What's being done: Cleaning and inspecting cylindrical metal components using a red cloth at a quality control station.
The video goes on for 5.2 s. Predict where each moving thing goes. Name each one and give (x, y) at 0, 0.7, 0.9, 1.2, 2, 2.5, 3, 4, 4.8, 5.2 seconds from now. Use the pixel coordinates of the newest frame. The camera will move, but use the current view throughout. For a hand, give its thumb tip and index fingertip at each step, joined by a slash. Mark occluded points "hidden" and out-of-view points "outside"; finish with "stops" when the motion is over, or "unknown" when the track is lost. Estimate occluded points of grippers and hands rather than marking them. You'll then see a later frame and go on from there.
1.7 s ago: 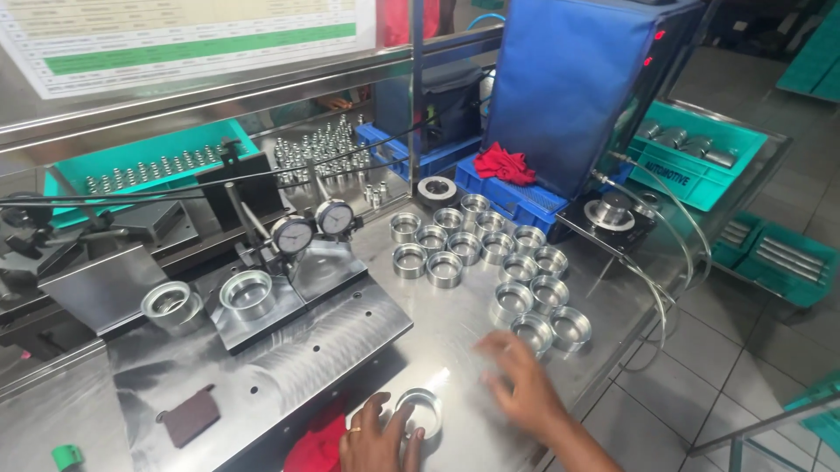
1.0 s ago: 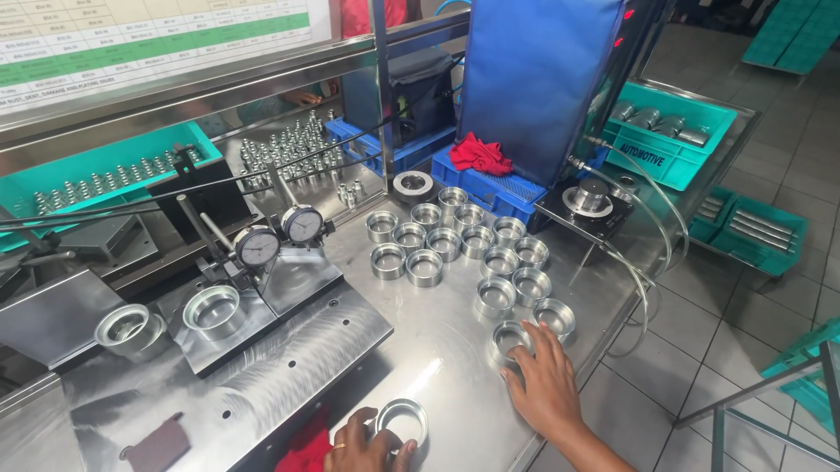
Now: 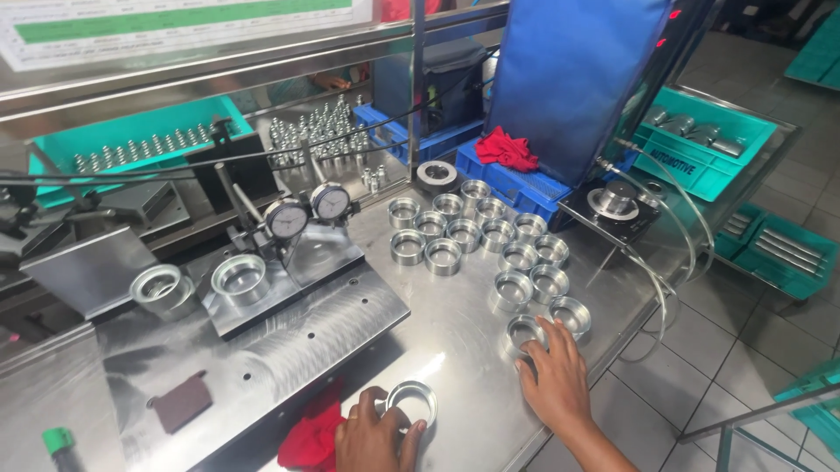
shiny metal ring: (411, 406) (406, 418) (407, 418) (404, 419) (401, 443) (400, 456) (402, 454) hidden hidden (398, 453)
shiny metal ring: (525, 336) (324, 265) (311, 247) (335, 271) (423, 401) (359, 407) (363, 409) (349, 411) stops
shiny metal ring: (512, 290) (512, 290) (512, 290) (512, 290) (509, 296) (452, 286) (303, 251) (412, 403) (404, 411) (396, 417)
shiny metal ring: (444, 256) (444, 256) (444, 256) (444, 256) (444, 256) (444, 256) (444, 256) (444, 256) (378, 261) (311, 252)
left hand: (420, 430)/(402, 422) (432, 444)/(398, 438) (431, 445)/(399, 439) (424, 450)/(398, 438) outside/(432, 414) (416, 454)/(380, 395) (390, 434)/(385, 400) (403, 431)/(412, 402) (404, 433)/(406, 423) (402, 432)/(399, 429)
right hand: (519, 365)/(522, 350) (338, 285)/(334, 271) (323, 265)/(316, 254) (350, 296)/(353, 282) (496, 324)/(506, 291) (460, 307)/(466, 291) (322, 270)/(313, 258) (442, 298)/(441, 283) (382, 284)/(387, 270) (321, 272)/(310, 260)

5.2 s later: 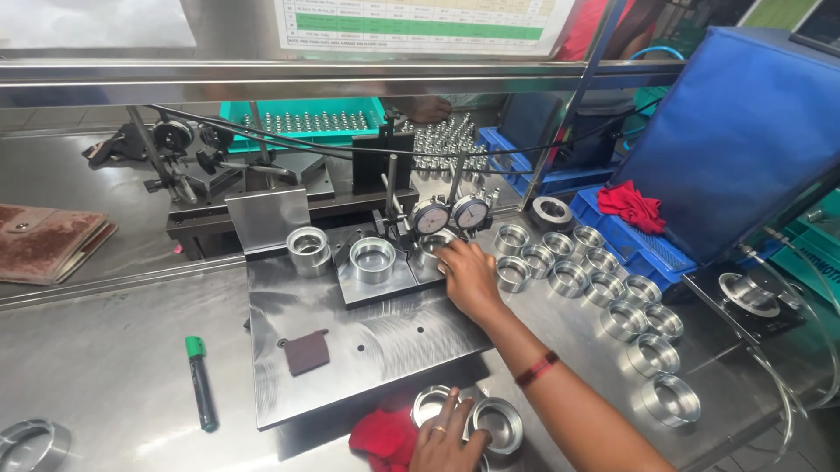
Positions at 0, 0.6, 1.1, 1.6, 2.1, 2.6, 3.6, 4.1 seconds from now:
shiny metal ring: (436, 409) (434, 406) (426, 404) (422, 405) (434, 408) (431, 410) (398, 407) (403, 411)
shiny metal ring: (495, 426) (509, 443) (510, 441) (513, 446) (516, 453) (516, 453) (516, 453) hidden
shiny metal ring: (437, 248) (541, 357) (484, 402) (478, 403) (491, 407) (487, 408) (452, 405) (454, 409)
shiny metal ring: (511, 273) (511, 273) (511, 273) (542, 294) (480, 273) (462, 245) (640, 408) (640, 408)
left hand: (480, 444)/(477, 441) (478, 454)/(471, 453) (482, 428)/(481, 420) (477, 432)/(476, 427) (485, 448)/(488, 426) (478, 440)/(480, 429) (451, 416)/(455, 402) (496, 446)/(495, 419)
right hand: (444, 269)/(437, 255) (545, 385)/(548, 372) (541, 304)/(534, 284) (531, 310)/(535, 300) (474, 296)/(472, 283) (447, 270)/(440, 254) (620, 360)/(623, 336) (623, 346)/(627, 318)

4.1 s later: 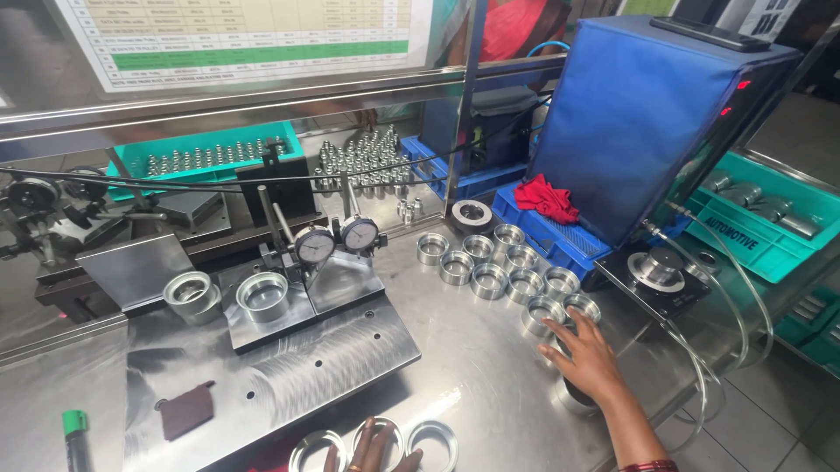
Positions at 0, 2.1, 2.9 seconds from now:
shiny metal ring: (318, 456) hidden outside
shiny metal ring: (375, 443) hidden (340, 455)
shiny metal ring: (542, 316) (491, 381) (488, 378)
shiny metal ring: (580, 311) (515, 339) (512, 338)
shiny metal ring: (577, 393) (540, 437) (538, 435)
right hand: (539, 349)/(543, 319) (489, 412)/(505, 391) (487, 409)/(500, 388)

